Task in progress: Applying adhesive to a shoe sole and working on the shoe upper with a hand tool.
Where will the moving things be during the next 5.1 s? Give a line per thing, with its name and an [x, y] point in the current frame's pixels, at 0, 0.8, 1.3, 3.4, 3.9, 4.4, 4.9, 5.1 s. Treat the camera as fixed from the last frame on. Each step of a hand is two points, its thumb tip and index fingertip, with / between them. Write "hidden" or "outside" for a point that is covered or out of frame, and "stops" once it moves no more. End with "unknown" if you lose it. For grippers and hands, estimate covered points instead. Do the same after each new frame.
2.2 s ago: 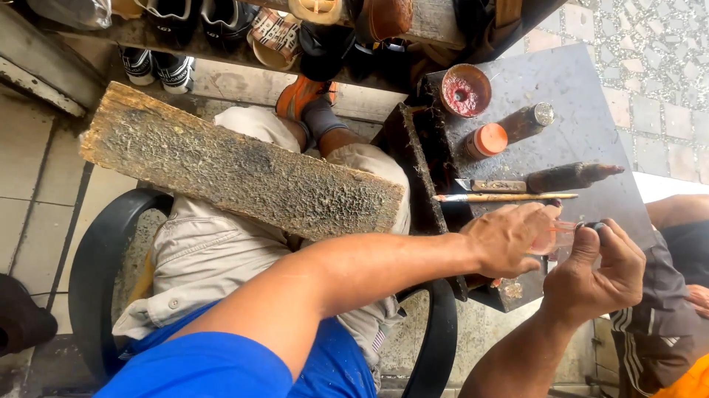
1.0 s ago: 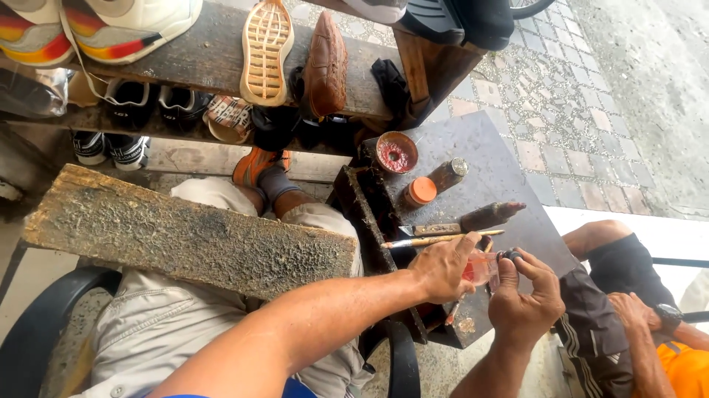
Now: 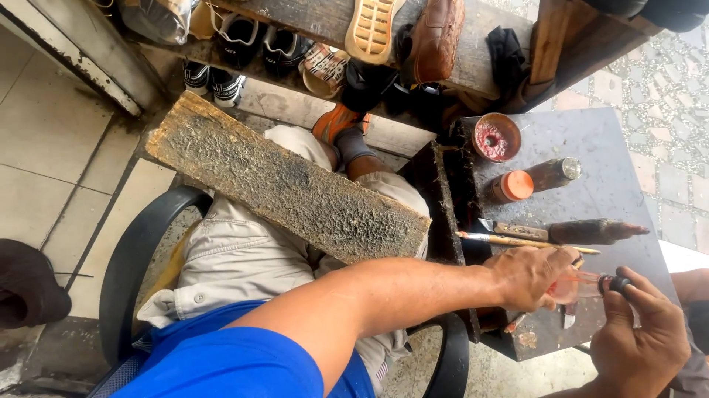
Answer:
gray FILA sneaker: hidden hidden hidden hidden hidden hidden [396, 173] [402, 206]
left hand: [553, 312]/[570, 262] [449, 299]/[475, 258] [327, 296]/[313, 280] unknown
right hand: [611, 283]/[620, 287] [613, 283]/[620, 286] [609, 283]/[658, 302] [383, 255]/[391, 249] [378, 213]/[383, 212] [388, 265]/[397, 255] [383, 229]/[423, 182] [384, 225]/[412, 194]

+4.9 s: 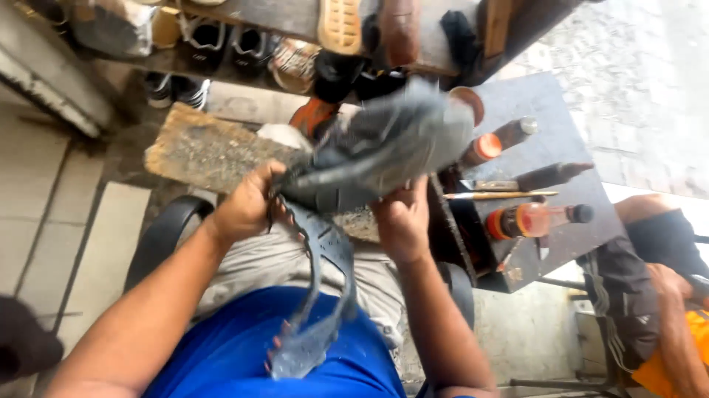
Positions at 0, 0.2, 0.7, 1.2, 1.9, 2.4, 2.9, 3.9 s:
gray FILA sneaker: [382, 149] [393, 177] [444, 193] [379, 195] [371, 193] [401, 165] [375, 153] [402, 175]
worn gray rubber outsole: [316, 287] [320, 294] [255, 239] [221, 238] [289, 217] [356, 150] [323, 104] [363, 98]
left hand: [294, 197]/[290, 182] [314, 223]/[313, 181] [313, 178]/[340, 156] [320, 225]/[326, 185] [346, 203]/[359, 158] [370, 144]/[357, 120] [370, 124]/[362, 115] [377, 120]/[380, 128]
right hand: [382, 198]/[408, 153] [381, 196]/[399, 166] [424, 218]/[458, 192] [424, 181]/[394, 180] [349, 233]/[392, 155] [367, 192]/[409, 121] [344, 172]/[403, 115] [373, 209]/[405, 126]

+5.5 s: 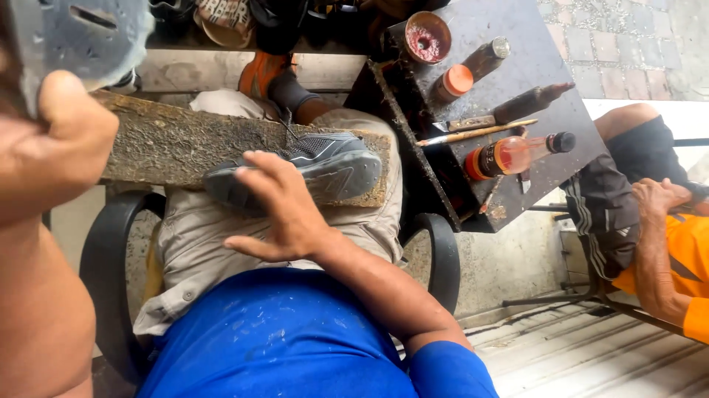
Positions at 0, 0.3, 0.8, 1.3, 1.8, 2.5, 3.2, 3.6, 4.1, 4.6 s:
gray FILA sneaker: [310, 171] [271, 181] [313, 173] [300, 167] [298, 169] [300, 183] [299, 187] [292, 233] [295, 232] [296, 230]
worn gray rubber outsole: [78, 44] [367, 184] [584, 241] [653, 175] [577, 151] [513, 178] stops
knife with dark red handle: [524, 179] [524, 179] [524, 179] [524, 179] [524, 179] [557, 208] [605, 249] [389, 278] [376, 318] [393, 257]
left hand: [44, 78]/[51, 90] [299, 249]/[285, 250] [280, 238]/[303, 180] [270, 216]/[266, 142] [276, 197]/[266, 151] [275, 227]/[263, 182] [274, 243]/[268, 184] [260, 278]/[268, 226] [284, 289]/[285, 233] [311, 313]/[278, 221]
right hand: [232, 242]/[241, 174] [412, 192]/[381, 120] [495, 325]/[511, 262] [569, 185]/[595, 176] [587, 189]/[611, 191] [517, 159]/[523, 170] [580, 249]/[599, 232] [361, 282]/[363, 284] [356, 326]/[360, 324] [345, 258]/[356, 252]

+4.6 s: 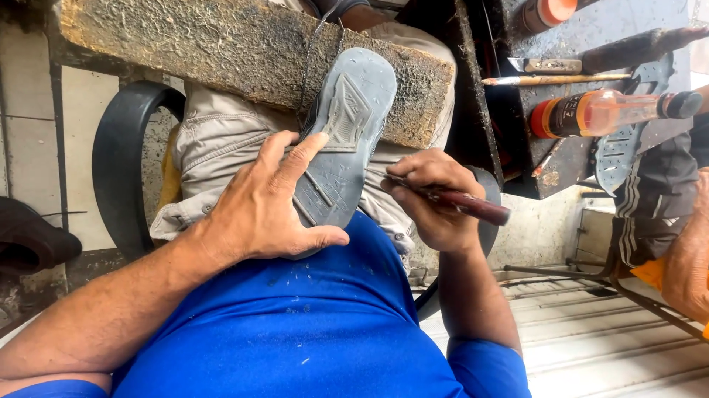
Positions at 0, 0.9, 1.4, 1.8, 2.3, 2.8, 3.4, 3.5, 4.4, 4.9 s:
gray FILA sneaker: [341, 149] [339, 152] [345, 147] [343, 142] [345, 143] [345, 143] [341, 144] [343, 144] [339, 141] [328, 138]
knife with dark red handle: [452, 200] [445, 207] [418, 245] [394, 274] [374, 285] [366, 282] [477, 148] [460, 141] [461, 152] [449, 148]
left hand: [343, 244]/[321, 135] [334, 255]/[320, 137] [331, 258]/[324, 140] [333, 254]/[321, 134] [333, 253]/[324, 135] [333, 253]/[325, 137] [335, 254]/[323, 136] [334, 255]/[323, 137] [327, 250]/[316, 131] [316, 244]/[301, 126]
right hand: [396, 192]/[411, 187] [382, 207]/[393, 206] [378, 231]/[382, 231] [383, 269]/[380, 268] [365, 284]/[364, 265] [356, 269]/[367, 256] [417, 133]/[432, 126] [410, 125]/[423, 122] [412, 130]/[423, 133] [385, 142]/[397, 145]

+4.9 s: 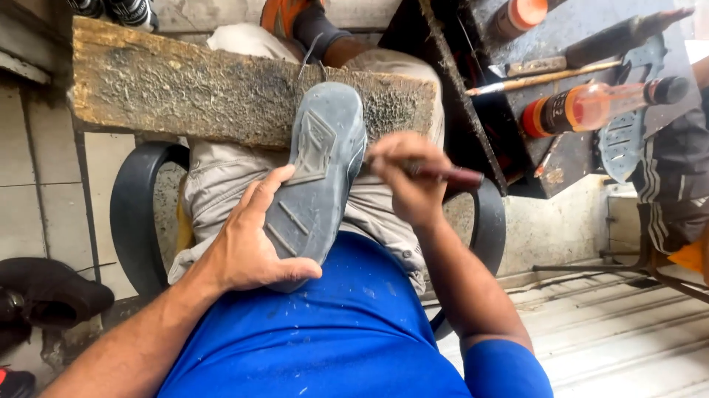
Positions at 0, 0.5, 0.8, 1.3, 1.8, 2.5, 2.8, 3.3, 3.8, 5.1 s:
gray FILA sneaker: [316, 177] [301, 173] [270, 142] [290, 186] [296, 188] stops
knife with dark red handle: [430, 171] [433, 150] [472, 180] [385, 189] [388, 176] [386, 200] [383, 207] [382, 188] [383, 180] [386, 168]
left hand: [316, 279]/[290, 169] [275, 252]/[240, 179] [166, 25]/[212, 23] [283, 84]/[283, 76] [319, 116]/[302, 89] [319, 116]/[303, 91] [322, 118]/[305, 92] [321, 116]/[305, 93] [319, 117]/[303, 92] [317, 117]/[301, 88]
right hand: [367, 175]/[378, 177] [414, 155]/[419, 139] [444, 188]/[434, 175] [342, 198]/[359, 181] [338, 184]/[357, 172] [332, 196]/[347, 189] [330, 210]/[344, 204] [328, 208]/[340, 197] [338, 205]/[353, 189] [331, 184]/[343, 176]

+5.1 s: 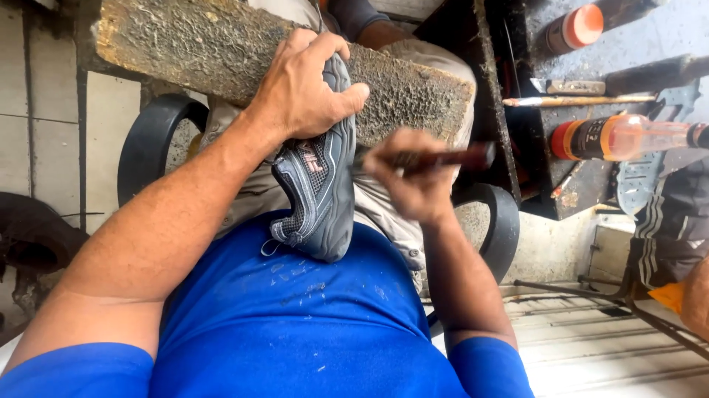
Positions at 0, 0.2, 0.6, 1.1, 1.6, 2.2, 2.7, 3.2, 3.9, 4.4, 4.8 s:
knife with dark red handle: [430, 159] [425, 171] [445, 184] [365, 290] [440, 168] [427, 170] [421, 211] [429, 238] [426, 242] [424, 266] [415, 291]
left hand: [360, 93]/[346, 59] [361, 92]/[345, 60] [361, 92]/[344, 58] [361, 90]/[344, 55] [358, 91]/[343, 57] [345, 92]/[334, 57] [338, 89]/[331, 62] [341, 87]/[329, 63] [360, 88]/[335, 65] [358, 88]/[333, 68] unknown
right hand: [368, 166]/[383, 160] [371, 167]/[388, 161] [385, 211]/[392, 208] [360, 287]/[359, 270] [374, 181]/[386, 171] [364, 190]/[376, 181] [369, 210]/[382, 202] [366, 240]/[374, 237] [368, 243]/[379, 237] [369, 263]/[378, 257] [360, 277]/[372, 274]

